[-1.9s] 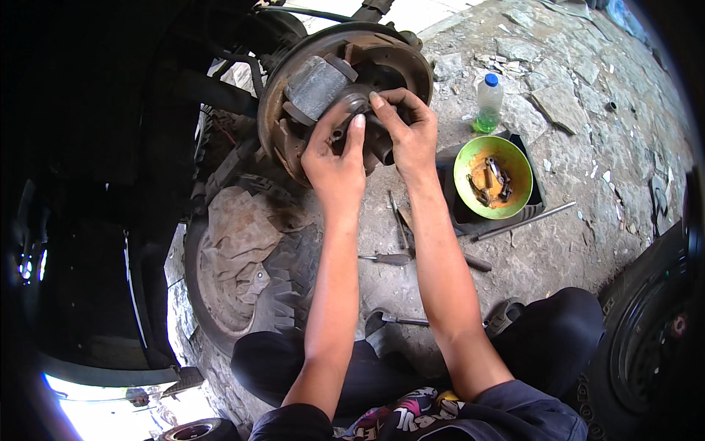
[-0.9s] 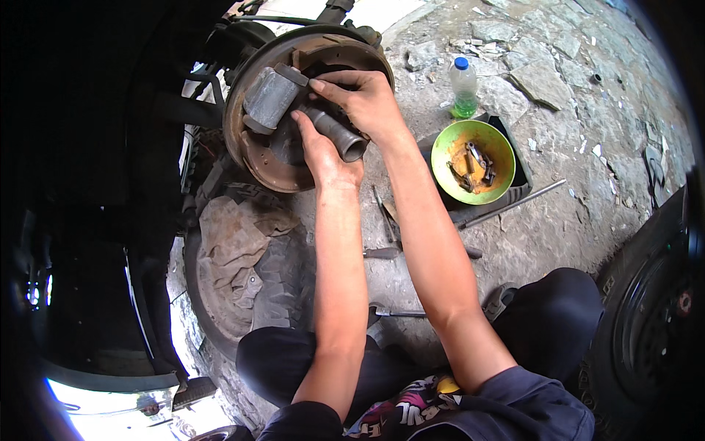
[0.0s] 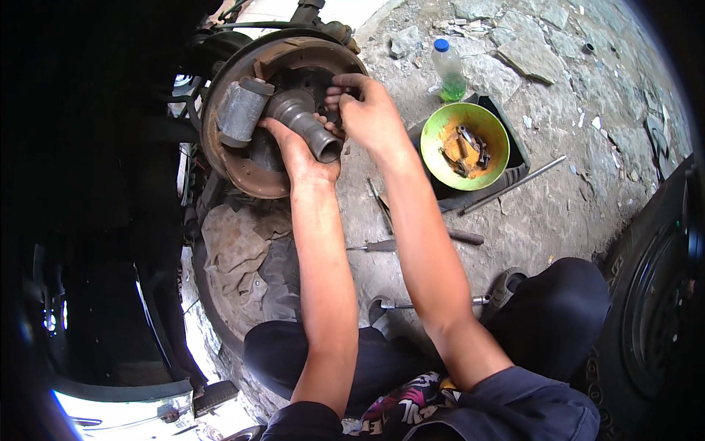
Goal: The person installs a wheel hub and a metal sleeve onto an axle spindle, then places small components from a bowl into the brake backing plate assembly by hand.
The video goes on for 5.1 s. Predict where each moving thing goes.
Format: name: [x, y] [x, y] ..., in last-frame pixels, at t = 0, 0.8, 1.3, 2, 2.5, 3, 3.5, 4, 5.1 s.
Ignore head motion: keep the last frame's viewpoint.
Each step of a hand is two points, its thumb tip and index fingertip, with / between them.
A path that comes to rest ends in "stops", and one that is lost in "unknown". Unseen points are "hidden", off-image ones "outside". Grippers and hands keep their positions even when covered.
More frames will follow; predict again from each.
left hand: [263, 118]/[315, 95] [262, 121]/[298, 91] [262, 121]/[297, 88] [261, 122]/[295, 91] [261, 120]/[296, 91] [258, 125]/[297, 92] [259, 123]/[296, 92] [259, 121]/[296, 87] [259, 120]/[302, 93]
right hand: [333, 89]/[332, 83] [296, 89]/[303, 80] [289, 93]/[300, 83] [283, 98]/[291, 85] [282, 93]/[286, 93] [284, 96]/[293, 90] [283, 97]/[292, 90] [283, 96]/[289, 85] [281, 106]/[295, 97]

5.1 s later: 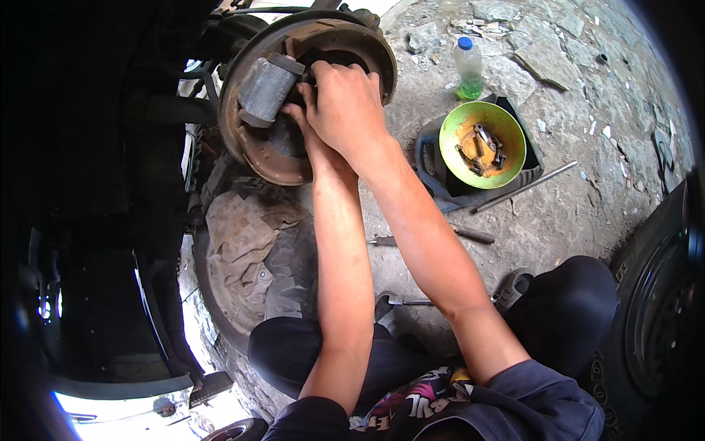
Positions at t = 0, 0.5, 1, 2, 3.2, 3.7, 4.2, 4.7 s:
left hand: [277, 105]/[320, 82] [281, 111]/[326, 88] [283, 105]/[331, 85] [237, 125]/[215, 111] [226, 148]/[208, 145] [223, 149]/[208, 141] [225, 145]/[210, 140] [236, 142]/[218, 130]
right hand: [303, 91]/[317, 84] [304, 94]/[324, 95] [306, 96]/[323, 83] [325, 107]/[341, 116] [304, 136]/[321, 114] [299, 145]/[334, 114] [307, 136]/[330, 121] [318, 135]/[333, 120]

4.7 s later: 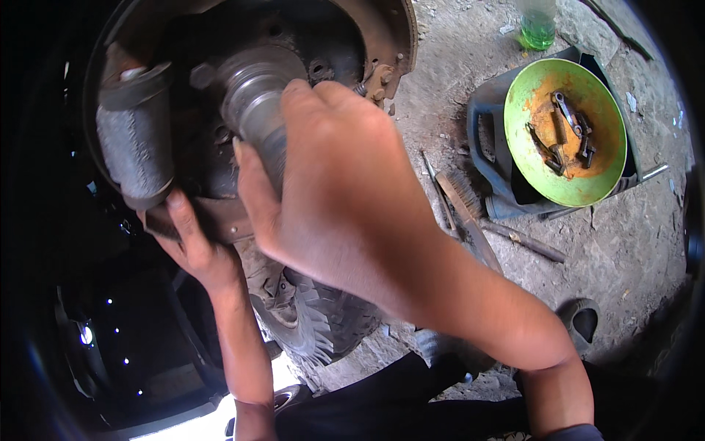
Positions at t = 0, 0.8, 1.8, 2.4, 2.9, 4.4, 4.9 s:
rusty brake backing plate with spindle: [253, 88] [243, 101] [253, 89] [258, 89] stops
left hand: [169, 197]/[157, 173] [246, 119]/[304, 69] [268, 104]/[293, 49] [274, 102]/[300, 54] stops
right hand: [269, 168]/[300, 123] [249, 110]/[319, 103] [233, 64]/[267, 54] [241, 68]/[271, 52] [237, 65]/[267, 56] [239, 64]/[272, 61] [235, 60]/[271, 60]

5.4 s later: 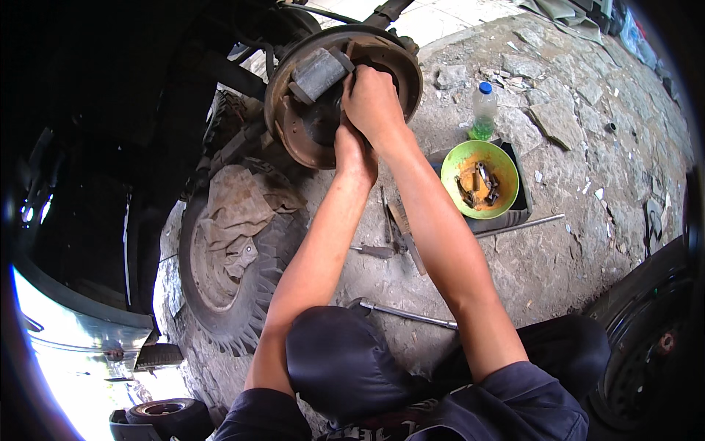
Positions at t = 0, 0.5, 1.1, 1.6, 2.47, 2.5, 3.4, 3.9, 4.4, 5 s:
dark hex bolt: hidden hidden hidden hidden hidden hidden [380, 94] [358, 82] [440, 119] hidden
left hand: [349, 108]/[361, 93] [354, 108]/[366, 94] [354, 109]/[366, 94] [352, 107]/[367, 94] [347, 101]/[371, 89] [346, 101]/[370, 88] [343, 104]/[364, 99] [344, 105]/[364, 100] [341, 102]/[375, 113] [338, 104]/[371, 120]
right hand: [349, 77]/[357, 83] [350, 78]/[358, 88] [352, 79]/[361, 87] [350, 79]/[359, 85] [352, 84]/[363, 76] [352, 85]/[363, 75] [377, 98]/[388, 95] [364, 86]/[371, 85] [451, 123]/[444, 122] [472, 172]/[478, 172]

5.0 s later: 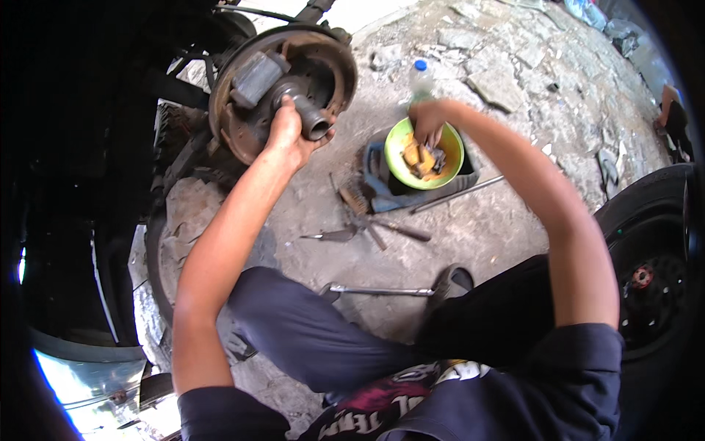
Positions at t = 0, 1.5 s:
left hand: [279, 100]/[312, 111] [315, 95]/[314, 99]
right hand: [417, 145]/[423, 144] [425, 158]/[428, 148]

